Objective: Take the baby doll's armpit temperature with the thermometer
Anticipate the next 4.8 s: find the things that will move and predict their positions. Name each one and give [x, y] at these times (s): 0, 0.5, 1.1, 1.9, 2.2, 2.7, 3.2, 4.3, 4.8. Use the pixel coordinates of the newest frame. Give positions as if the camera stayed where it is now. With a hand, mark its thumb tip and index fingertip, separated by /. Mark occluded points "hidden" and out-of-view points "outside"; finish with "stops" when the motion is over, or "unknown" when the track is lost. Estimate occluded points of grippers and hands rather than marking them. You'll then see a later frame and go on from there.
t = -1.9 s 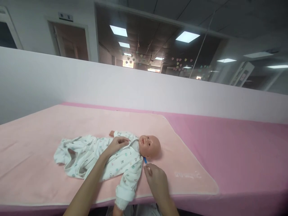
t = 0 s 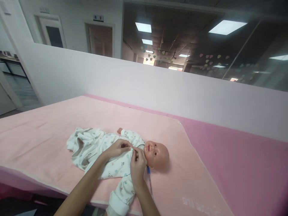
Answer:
left hand: [132, 148]/[134, 148] [131, 148]/[133, 149] [131, 148]/[132, 147] [132, 145]/[133, 147] [120, 152]/[123, 148] [120, 158]/[124, 150] [121, 155]/[123, 151] [119, 157]/[122, 154] [119, 155]/[122, 154]
right hand: [135, 150]/[132, 149] [135, 151]/[131, 149] [134, 152]/[132, 148] [134, 151]/[132, 146] [130, 153]/[125, 146] [126, 155]/[121, 151] [128, 153]/[123, 150] [126, 154]/[121, 153] [126, 154]/[122, 153]

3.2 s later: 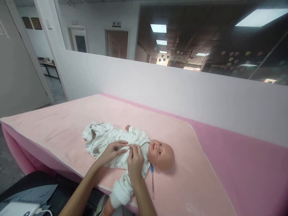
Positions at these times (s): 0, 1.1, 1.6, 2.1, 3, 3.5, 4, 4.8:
left hand: [126, 150]/[129, 147] [125, 151]/[127, 149] [125, 149]/[127, 149] [125, 146]/[126, 148] [114, 152]/[118, 145] [115, 149]/[118, 146] [113, 148]/[116, 144] [114, 146]/[117, 145]
right hand: [132, 148]/[128, 145] [131, 150]/[126, 148] [131, 150]/[127, 148] [127, 150]/[126, 147] [119, 151]/[118, 148] [120, 148]/[119, 149] stops

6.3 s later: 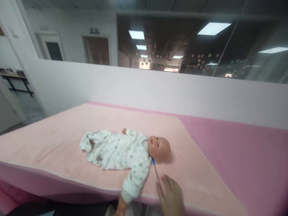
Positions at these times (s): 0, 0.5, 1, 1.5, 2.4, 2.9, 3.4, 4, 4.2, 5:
glass thermometer with blue end: [156, 171] [168, 170] [167, 170] [166, 169] [161, 125] [161, 117] [158, 120] [152, 127] [153, 128] [163, 178]
right hand: [161, 183]/[162, 178] [173, 171]/[171, 176] unknown

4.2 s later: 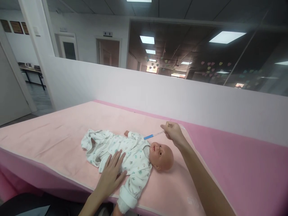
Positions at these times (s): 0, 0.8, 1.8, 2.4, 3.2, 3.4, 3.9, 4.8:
glass thermometer with blue end: [156, 134] [162, 191] hidden [157, 182] stops
left hand: [125, 169]/[126, 153] [140, 150]/[142, 146] [138, 153]/[140, 153] [137, 149]/[138, 150] [138, 152]/[141, 150] [137, 152]/[138, 149] [129, 155]/[130, 155] [128, 152]/[129, 153]
right hand: [162, 125]/[170, 129] [169, 188]/[166, 194] [150, 164]/[148, 165] [141, 154]/[138, 151] [143, 153]/[140, 152] [144, 154]/[141, 152] [133, 155]/[131, 154] [132, 153]/[131, 154]

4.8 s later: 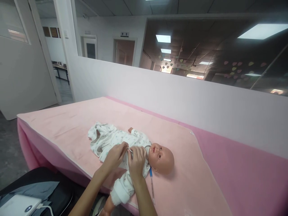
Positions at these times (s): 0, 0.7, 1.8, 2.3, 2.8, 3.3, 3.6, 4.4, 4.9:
left hand: [127, 148]/[128, 149] [127, 147]/[128, 151] [117, 147]/[119, 146] [119, 148]/[121, 144] [117, 149]/[120, 145] [118, 150]/[120, 147] [117, 151]/[121, 148] stops

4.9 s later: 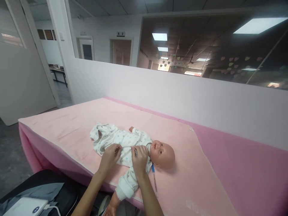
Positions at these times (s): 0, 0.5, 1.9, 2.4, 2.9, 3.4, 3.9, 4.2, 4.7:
glass thermometer with blue end: [155, 179] [155, 179] [157, 159] hidden hidden hidden hidden hidden hidden
white patterned baby onesie: [123, 150] [123, 151] [123, 149] [119, 146] [119, 147] [121, 148] [122, 149] stops
left hand: [120, 149]/[122, 149] [121, 150]/[122, 148] [133, 138]/[135, 137] [133, 138]/[137, 139] [135, 141]/[138, 143] [141, 122]/[143, 123] [143, 132]/[138, 137] stops
right hand: [133, 147]/[133, 150] [133, 147]/[133, 150] [170, 167]/[166, 165] [143, 137]/[142, 142] [146, 140]/[142, 139] [142, 146]/[142, 150] [168, 141]/[164, 142] [171, 143]/[165, 143] [170, 143]/[165, 143]

